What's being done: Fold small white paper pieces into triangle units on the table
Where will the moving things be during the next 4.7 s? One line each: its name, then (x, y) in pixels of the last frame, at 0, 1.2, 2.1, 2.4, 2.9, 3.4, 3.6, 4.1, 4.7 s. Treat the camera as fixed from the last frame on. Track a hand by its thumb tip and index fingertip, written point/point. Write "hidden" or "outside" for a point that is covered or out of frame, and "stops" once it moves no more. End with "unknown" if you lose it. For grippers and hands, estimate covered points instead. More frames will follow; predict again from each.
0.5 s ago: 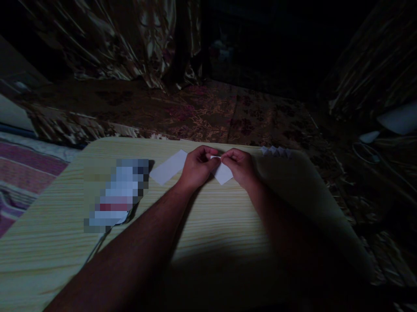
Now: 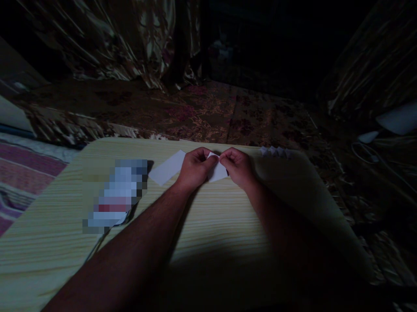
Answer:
small folded white paper piece: (218, 169) (222, 171) (223, 171) (223, 173) (226, 171) (230, 164) (228, 165) (215, 163) (215, 164)
right hand: (221, 159)/(221, 160) (224, 159)/(226, 161) (225, 159)/(227, 160) (221, 160)/(222, 161) (225, 158)/(227, 160) (232, 152)/(234, 154) (230, 152)/(231, 154) (221, 160)/(224, 160) (223, 157)/(224, 160)

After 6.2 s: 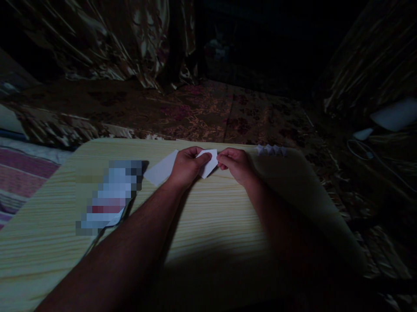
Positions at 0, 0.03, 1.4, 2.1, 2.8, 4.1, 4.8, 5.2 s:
small folded white paper piece: (209, 162) (209, 162) (206, 169) (202, 174) (207, 163) (207, 163) (207, 165) (206, 169)
left hand: (212, 155)/(208, 157) (212, 155)/(208, 157) (214, 160)/(210, 159) (203, 151)/(201, 151) (213, 159)/(209, 157) (211, 157)/(207, 156) (213, 159)/(211, 154) (211, 157)/(210, 158)
right hand: (217, 156)/(219, 160) (217, 157)/(219, 160) (211, 164)/(216, 169) (211, 167)/(215, 171) (214, 161)/(219, 165) (214, 161)/(219, 165) (214, 163)/(219, 166) (213, 165)/(217, 168)

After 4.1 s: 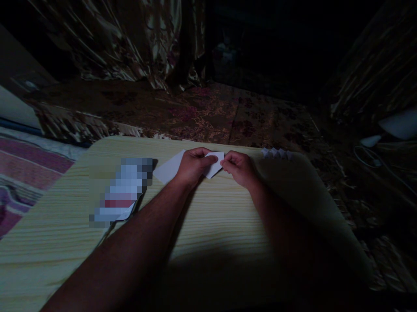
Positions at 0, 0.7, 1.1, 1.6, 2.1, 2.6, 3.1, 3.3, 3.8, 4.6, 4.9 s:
small folded white paper piece: (214, 164) (214, 166) (213, 169) (214, 172) (217, 171) (222, 173) (218, 158) (223, 157) (218, 153) (220, 159) (220, 161)
left hand: (219, 158)/(215, 157) (221, 160)/(218, 155) (218, 158)/(217, 159) (219, 161)/(218, 160) (220, 157)/(219, 157) (222, 161)/(222, 158) (213, 155)/(205, 148) (218, 161)/(214, 147) (216, 154)/(211, 155) (215, 157)/(216, 152) (215, 155)/(215, 155)
right hand: (221, 162)/(226, 166) (221, 164)/(225, 167) (220, 166)/(224, 169) (220, 167)/(223, 170) (224, 162)/(226, 165) (223, 160)/(226, 163) (222, 158)/(226, 157) (226, 153)/(230, 155) (219, 158)/(224, 159) (223, 157)/(219, 153) (222, 158)/(216, 151)

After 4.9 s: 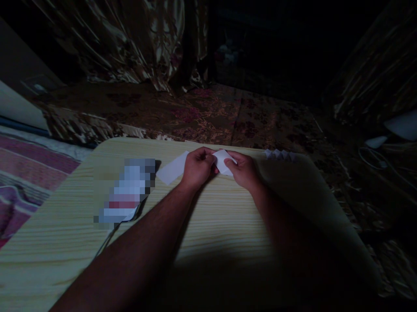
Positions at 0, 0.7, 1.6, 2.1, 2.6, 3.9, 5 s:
left hand: (218, 156)/(218, 156) (215, 155)/(216, 152) (220, 158)/(213, 142) (231, 166)/(222, 147) (227, 163)/(225, 154) (228, 163)/(226, 158) (223, 159)/(221, 155)
right hand: (226, 160)/(219, 152) (225, 160)/(219, 155) (223, 161)/(222, 158) (228, 155)/(227, 158) (226, 159)/(229, 147) (228, 158)/(230, 159) (225, 159)/(228, 161)

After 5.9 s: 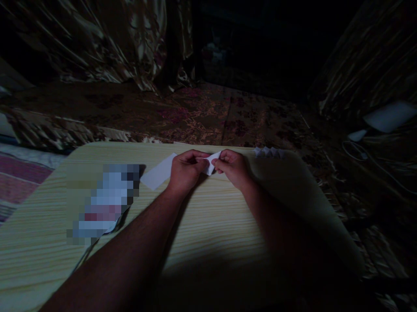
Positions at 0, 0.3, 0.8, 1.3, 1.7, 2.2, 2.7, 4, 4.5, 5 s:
right hand: (212, 161)/(217, 162) (213, 159)/(217, 162) (214, 158)/(218, 161) (217, 156)/(219, 160) (219, 155)/(220, 159) (212, 159)/(215, 162) stops

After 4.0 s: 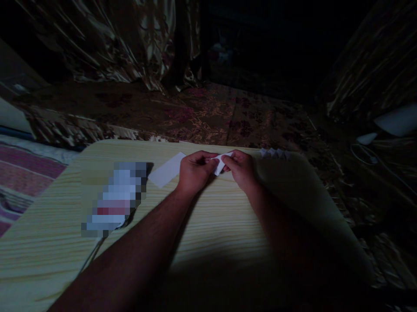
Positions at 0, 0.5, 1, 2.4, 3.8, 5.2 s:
left hand: (219, 161)/(218, 157) (220, 161)/(217, 156) (220, 161)/(217, 156) (216, 158)/(212, 153) (218, 161)/(215, 153) (213, 158)/(210, 152)
right hand: (222, 156)/(223, 159) (220, 159)/(220, 160) (221, 158)/(221, 159) (217, 163)/(219, 164) (228, 152)/(227, 158) (215, 162)/(219, 169)

